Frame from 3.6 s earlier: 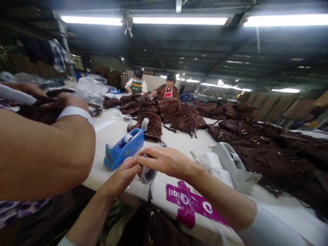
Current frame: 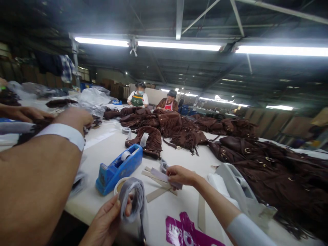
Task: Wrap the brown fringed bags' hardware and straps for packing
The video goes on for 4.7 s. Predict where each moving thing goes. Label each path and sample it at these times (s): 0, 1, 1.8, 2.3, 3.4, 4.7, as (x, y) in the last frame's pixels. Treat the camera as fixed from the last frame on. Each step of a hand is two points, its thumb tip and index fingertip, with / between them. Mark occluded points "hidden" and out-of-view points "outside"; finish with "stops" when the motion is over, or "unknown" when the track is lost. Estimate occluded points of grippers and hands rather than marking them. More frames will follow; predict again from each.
coiled strap wrapped in tissue: (132, 200) (143, 193) (143, 193) (147, 193) (164, 204) (168, 208)
small white paper strip: (163, 177) (167, 179) (176, 181) (190, 172) (167, 195) (171, 198)
cardboard strip: (165, 183) (166, 181) (169, 189) (177, 194) hidden hidden
left hand: (123, 198)/(131, 196) (137, 191)/(142, 193) (139, 192)/(143, 195) (142, 190)/(146, 195) (162, 198)/(150, 185) (170, 204)/(169, 207)
right hand: (171, 179)/(167, 180) (176, 184)/(179, 190) (180, 191)/(182, 195) (192, 178)/(190, 180) (169, 204)/(166, 204) (172, 205)/(177, 206)

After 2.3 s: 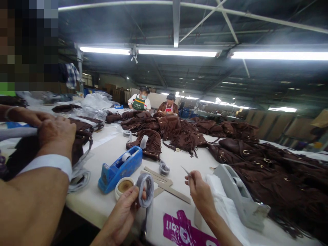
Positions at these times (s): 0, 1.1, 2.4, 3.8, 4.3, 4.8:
coiled strap wrapped in tissue: (145, 189) (162, 200) (164, 202) (171, 203) (167, 204) (159, 198)
small white paper strip: (186, 172) (164, 190) (166, 193) (172, 197) (172, 202) (162, 191)
left hand: (141, 186)/(144, 191) (159, 194)/(149, 184) (165, 198)/(165, 202) (175, 207)/(175, 196) (171, 211)/(177, 207) (163, 201)/(166, 198)
right hand: (189, 177)/(187, 179) (166, 200)/(163, 200) (169, 200)/(173, 201) (181, 212)/(173, 218) (172, 201)/(174, 208) unknown

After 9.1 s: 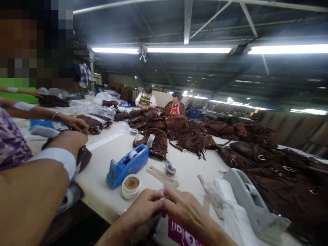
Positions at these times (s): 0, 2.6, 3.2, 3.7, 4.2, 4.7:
coiled strap wrapped in tissue: (161, 204) (158, 195) (161, 196) (163, 197) (163, 197) (162, 195)
piece of clear tape: hidden hidden (271, 201) (282, 213) outside (167, 192)
left hand: (170, 206)/(170, 215) (162, 193)/(161, 195) unknown
right hand: (166, 204)/(167, 210) (192, 186)/(187, 179) (263, 194)/(267, 200) (280, 204)/(288, 216) (269, 223)/(282, 242) (167, 195)/(168, 205)

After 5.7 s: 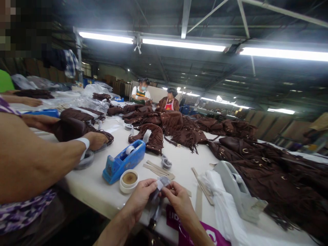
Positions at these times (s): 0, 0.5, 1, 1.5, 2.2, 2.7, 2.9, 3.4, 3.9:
coiled strap wrapped in tissue: (159, 189) (161, 188) (162, 190) (163, 192) (164, 197) (166, 197) (165, 198) (164, 197) (167, 194)
small white paper strip: (161, 184) (163, 184) (163, 186) (164, 188) (165, 189) (167, 187) stops
right hand: (161, 187)/(163, 191) (161, 188)/(163, 185) unknown

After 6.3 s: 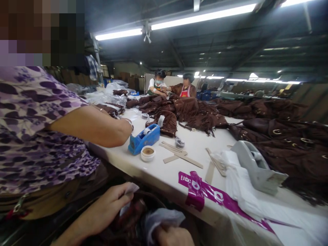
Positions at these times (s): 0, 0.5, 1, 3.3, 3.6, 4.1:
coiled strap wrapped in tissue: hidden (161, 197) (154, 186) hidden hidden hidden
brown fringed bag with buckle strap: (139, 220) (140, 214) (140, 210) (226, 208) (198, 170) (192, 162)
white tissue sheet: hidden hidden hidden (242, 167) (242, 167) (238, 156)
left hand: (136, 195)/(140, 200) (138, 177)/(137, 182) (129, 194)/(136, 182) unknown

